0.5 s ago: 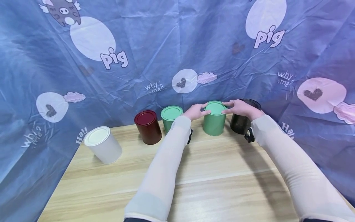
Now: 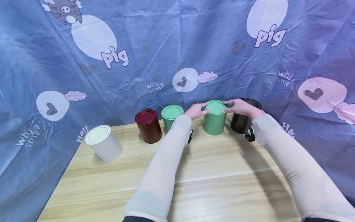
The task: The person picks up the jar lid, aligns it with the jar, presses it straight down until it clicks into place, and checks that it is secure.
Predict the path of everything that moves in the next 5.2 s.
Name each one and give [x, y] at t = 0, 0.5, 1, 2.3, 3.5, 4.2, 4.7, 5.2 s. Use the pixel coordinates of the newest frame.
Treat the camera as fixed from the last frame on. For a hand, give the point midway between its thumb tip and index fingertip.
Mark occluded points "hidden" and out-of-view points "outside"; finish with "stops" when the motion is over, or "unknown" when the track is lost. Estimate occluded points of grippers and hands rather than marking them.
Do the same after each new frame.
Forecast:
left hand: [214, 106] [213, 105] [213, 101] [191, 123] [158, 164] [155, 174] [155, 176] unknown
right hand: [226, 107] [225, 106] [224, 105] [202, 119] [173, 161] [167, 171] stops

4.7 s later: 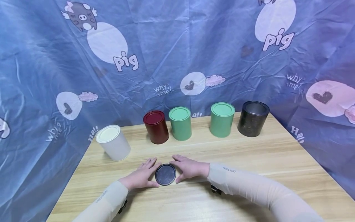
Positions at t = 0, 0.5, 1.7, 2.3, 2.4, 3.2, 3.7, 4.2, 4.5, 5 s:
black jar lid: [165, 175] [165, 174] [166, 175] [167, 171] [167, 170] [171, 160] [179, 151] [191, 143] [198, 138] [213, 127]
right hand: [176, 174] [175, 175] [175, 175] [175, 172] [175, 171] [180, 160] [189, 151] [201, 143] [210, 138] [225, 127]

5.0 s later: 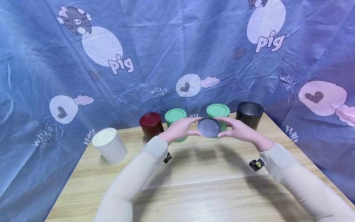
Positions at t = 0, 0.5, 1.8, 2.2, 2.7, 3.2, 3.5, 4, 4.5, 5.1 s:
black jar lid: [209, 128] [223, 118] [252, 103] [255, 102] [251, 105] [251, 107] stops
left hand: [207, 127] [220, 116] [251, 100] [254, 100] [251, 105] [251, 107] stops
right hand: [220, 127] [235, 118] [266, 102] [270, 100] [264, 104] [264, 106] stops

